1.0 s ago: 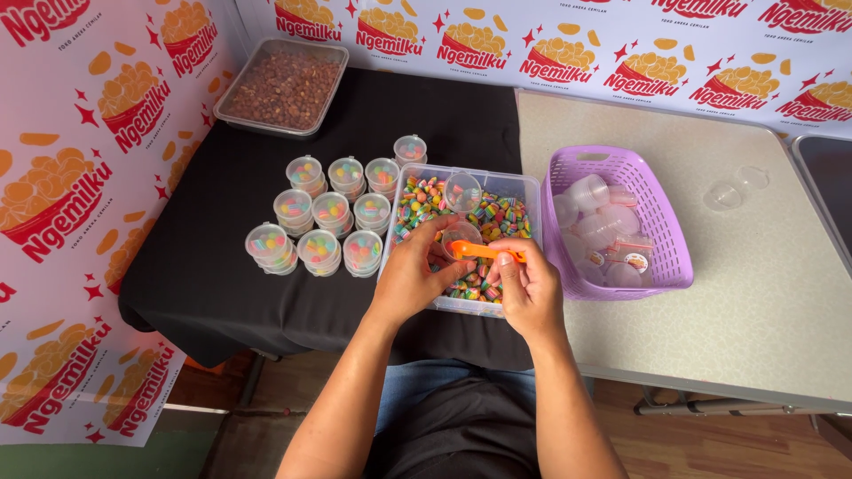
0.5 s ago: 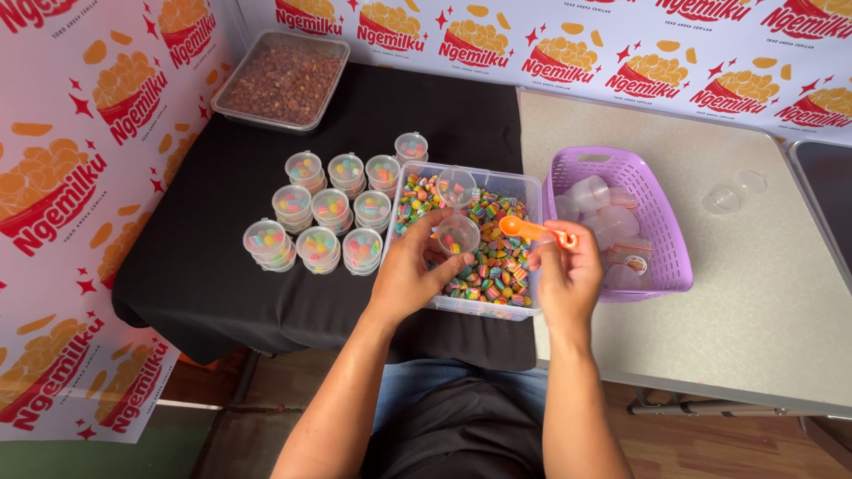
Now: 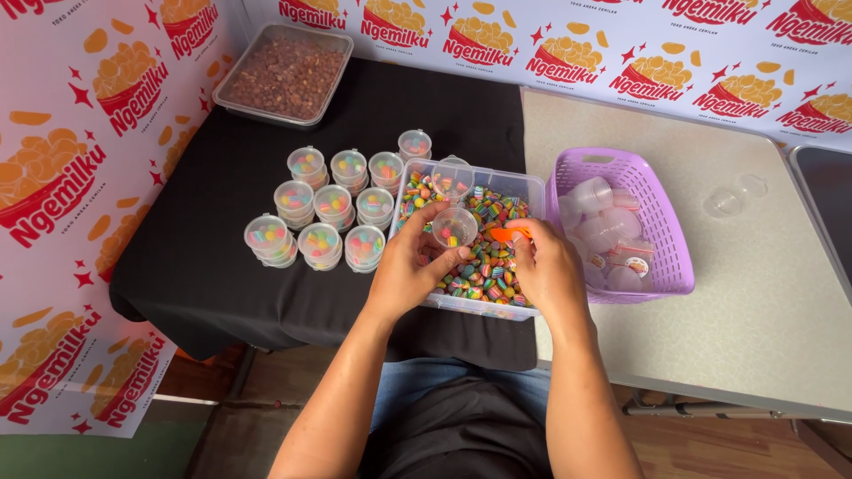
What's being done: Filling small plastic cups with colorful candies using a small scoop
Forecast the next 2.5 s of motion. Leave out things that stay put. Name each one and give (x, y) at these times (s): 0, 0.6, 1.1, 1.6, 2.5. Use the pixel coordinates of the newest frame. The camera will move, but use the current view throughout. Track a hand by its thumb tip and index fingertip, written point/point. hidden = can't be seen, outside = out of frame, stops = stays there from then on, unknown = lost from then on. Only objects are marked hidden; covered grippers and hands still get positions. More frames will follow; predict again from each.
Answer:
left hand: (466, 257)/(446, 206) (466, 257)/(445, 207) (465, 258)/(445, 206) (468, 262)/(450, 210) (472, 267)/(460, 217)
right hand: (518, 235)/(510, 226) (517, 243)/(507, 237) (538, 235)/(526, 229) (543, 232)/(533, 222) (533, 239)/(525, 225)

